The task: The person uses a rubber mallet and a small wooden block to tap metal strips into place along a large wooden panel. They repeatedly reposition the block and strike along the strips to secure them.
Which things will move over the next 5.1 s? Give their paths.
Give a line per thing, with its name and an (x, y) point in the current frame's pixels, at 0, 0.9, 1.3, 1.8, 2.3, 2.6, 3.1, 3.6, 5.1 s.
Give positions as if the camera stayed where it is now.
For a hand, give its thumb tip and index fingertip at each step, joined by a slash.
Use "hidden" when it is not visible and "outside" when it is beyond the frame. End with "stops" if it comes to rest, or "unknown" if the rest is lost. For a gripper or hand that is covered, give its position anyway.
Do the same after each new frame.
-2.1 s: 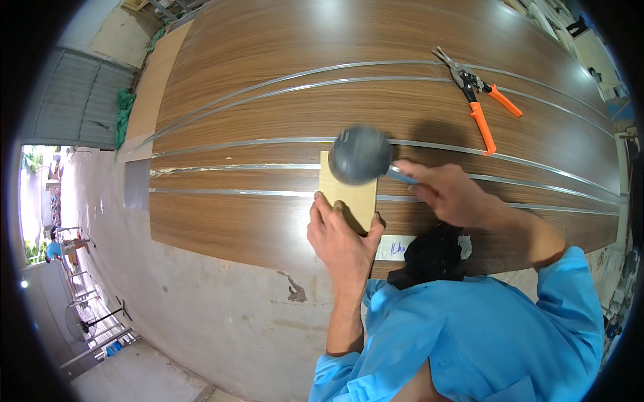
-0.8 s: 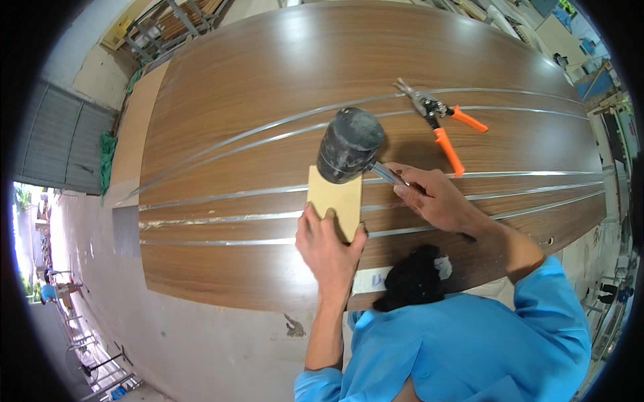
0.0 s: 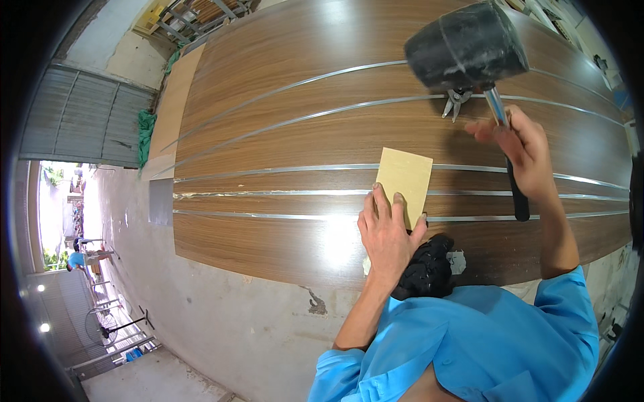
black rubber mallet: (475, 65) (481, 149) (465, 101) (391, 140) (409, 147) (461, 69) (364, 147) (375, 144) (425, 64)
small wooden block: (402, 188) (367, 204) (369, 196) (369, 195) (374, 192) (417, 185) (351, 192) (366, 180) (387, 186)
left hand: (418, 218)/(393, 197) (389, 233)/(365, 216) (391, 226)/(369, 203) (392, 220)/(372, 199) (401, 216)/(380, 194) (434, 214)/(416, 191) (376, 212)/(351, 197) (393, 208)/(370, 195) (409, 215)/(386, 196)
right hand: (496, 128)/(486, 129) (495, 197)/(491, 200) (485, 171)/(483, 163) (425, 182)/(422, 163) (438, 184)/(443, 179) (475, 143)/(472, 130) (403, 172)/(387, 150) (406, 157)/(391, 138) (444, 147)/(436, 112)

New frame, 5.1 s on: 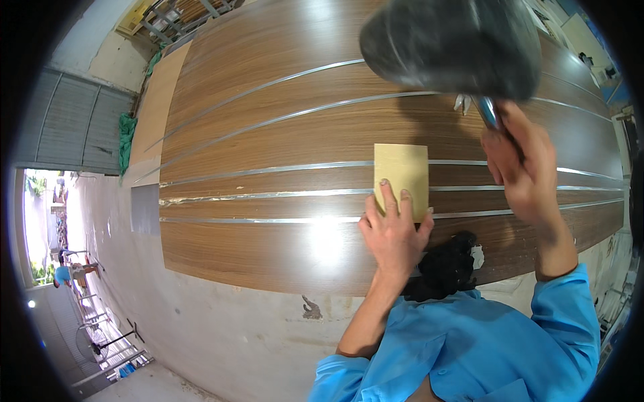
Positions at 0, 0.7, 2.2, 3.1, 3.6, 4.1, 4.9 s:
black rubber mallet: (461, 58) (497, 116) (537, 125) (565, 133) (617, 126) (602, 138) (573, 175)
small wooden block: (401, 183) (467, 184) (493, 181) (536, 186) (517, 177) (544, 182) (483, 214)
left hand: (423, 212)/(401, 193) (488, 209)/(470, 193) (510, 209)/(497, 193) (546, 210)/(538, 195) (528, 203)/(518, 189) (552, 206)/(545, 194) (498, 237)/(482, 226)
right hand: (478, 141)/(469, 106) (523, 157)/(513, 140) (555, 176)/(549, 158) (579, 166)/(571, 158) (615, 171)/(611, 155) (598, 179)/(598, 157) (577, 215)/(578, 195)

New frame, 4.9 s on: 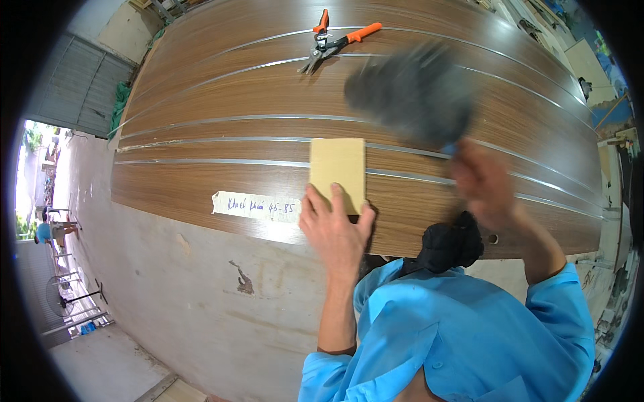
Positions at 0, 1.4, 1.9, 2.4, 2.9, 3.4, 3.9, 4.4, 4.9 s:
black rubber mallet: (421, 106) (258, 15) (225, 62) (268, 145) (209, 29) (176, 84) (176, 63) (252, 78) (309, 93)
small wooden block: (337, 175) (235, 181) (249, 180) (275, 181) (216, 177) (220, 177) (224, 179) (209, 186) (195, 175)
left hand: (363, 207)/(334, 188) (252, 206)/(228, 187) (270, 211)/(245, 189) (298, 213)/(272, 190) (234, 203)/(212, 185) (237, 203)/(215, 184) (242, 208)/(220, 188) (223, 215)/(204, 196) (181, 205)/(181, 178)
right hand: (448, 170)/(439, 135) (308, 86)/(290, 67) (247, 121)/(238, 108) (302, 145)/(287, 127) (232, 62)/(240, 42) (223, 117)/(214, 103) (214, 104)/(211, 89) (280, 123)/(276, 109) (315, 154)/(315, 134)

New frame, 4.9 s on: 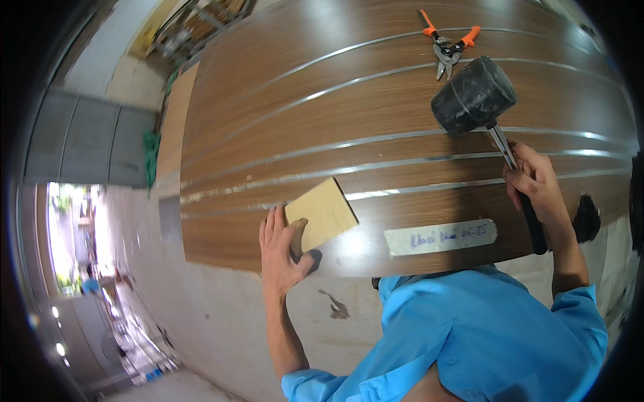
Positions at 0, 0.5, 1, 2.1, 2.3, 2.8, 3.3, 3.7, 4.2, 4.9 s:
black rubber mallet: (481, 109) (430, 143) (438, 208) (510, 182) (545, 217) (472, 206) (453, 183) (534, 173) (561, 182) (536, 172)
small wooden block: (321, 214) (336, 210) (358, 204) (400, 193) (326, 184) (342, 199) (380, 196) (425, 189) (462, 185) (484, 175)
left hand: (309, 254)/(301, 222) (309, 237)/(311, 208) (334, 234)/(336, 205) (367, 215)/(369, 174) (288, 162)/(312, 179) (322, 229)/(323, 185) (361, 228)/(364, 183) (404, 220)/(412, 176) (439, 216)/(447, 174) (465, 203)/(476, 160)
right hand: (506, 173)/(493, 151) (396, 262)/(405, 217) (383, 265)/(399, 241) (473, 256)/(485, 235) (496, 270)/(518, 247) (402, 290)/(448, 254) (417, 279)/(444, 239) (500, 257)/(527, 219) (525, 249)/(553, 210) (544, 222)/(554, 192)

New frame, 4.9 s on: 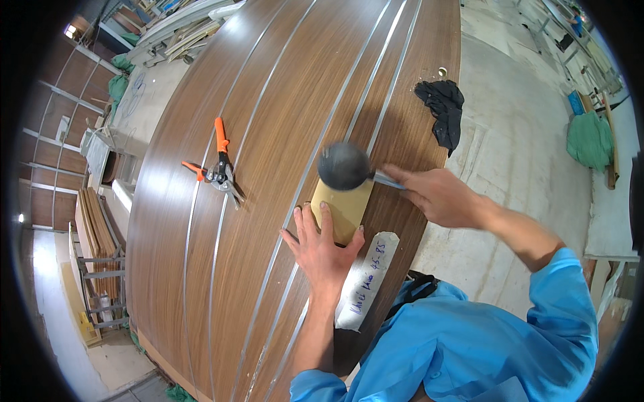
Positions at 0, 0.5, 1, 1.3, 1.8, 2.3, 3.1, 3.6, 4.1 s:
black rubber mallet: (353, 169) (328, 55) (259, 91) (301, 167) (306, 110) (307, 100) (252, 133) (250, 115) (312, 116)
small wooden block: (341, 204) (345, 216) (330, 224) (340, 216) (358, 175) (366, 167) (323, 194) (295, 253) (342, 162)
left hand: (356, 234)/(323, 207) (372, 239)/(329, 234) (379, 219)/(336, 238) (385, 203)/(343, 224) (402, 162)/(362, 181) (407, 156)/(368, 177) (362, 173)/(331, 193) (334, 230)/(306, 252) (383, 146)/(350, 159)
right hand: (405, 182)/(384, 153) (385, 85)/(360, 67) (362, 106)/(320, 94) (364, 138)/(331, 140) (375, 93)/(338, 94) (364, 85)/(334, 86) (329, 115)/(292, 114) (315, 100)/(289, 106) (359, 98)/(331, 100)

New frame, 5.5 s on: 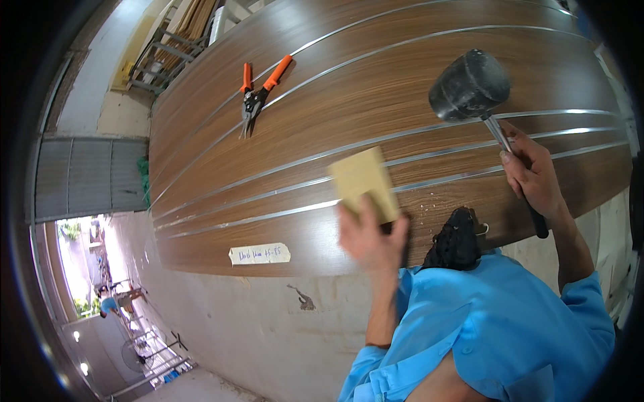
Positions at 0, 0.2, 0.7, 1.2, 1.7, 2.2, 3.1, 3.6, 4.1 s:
black rubber mallet: (477, 100) (464, 81) (409, 118) (478, 67) (492, 118) (537, 95) (498, 107) (535, 90) (538, 157)
small wooden block: (364, 186) (340, 196) (396, 182) (427, 175) (452, 171) (382, 176) (472, 168) (491, 164) (495, 168)
left hand: (400, 215)/(366, 195) (376, 223)/(344, 208) (429, 217)/(402, 194) (458, 209)/(432, 186) (477, 207)/(452, 182) (401, 214)/(371, 192) (483, 208)/(461, 178) (501, 205)/(480, 175) (503, 210)/(479, 161)
right hand: (504, 153)/(492, 122) (500, 158)/(487, 114) (462, 181)/(448, 142) (515, 149)/(499, 118) (518, 160)/(504, 142) (552, 154)/(543, 127) (534, 157)/(523, 131) (561, 159)/(554, 125) (550, 204)/(547, 200)

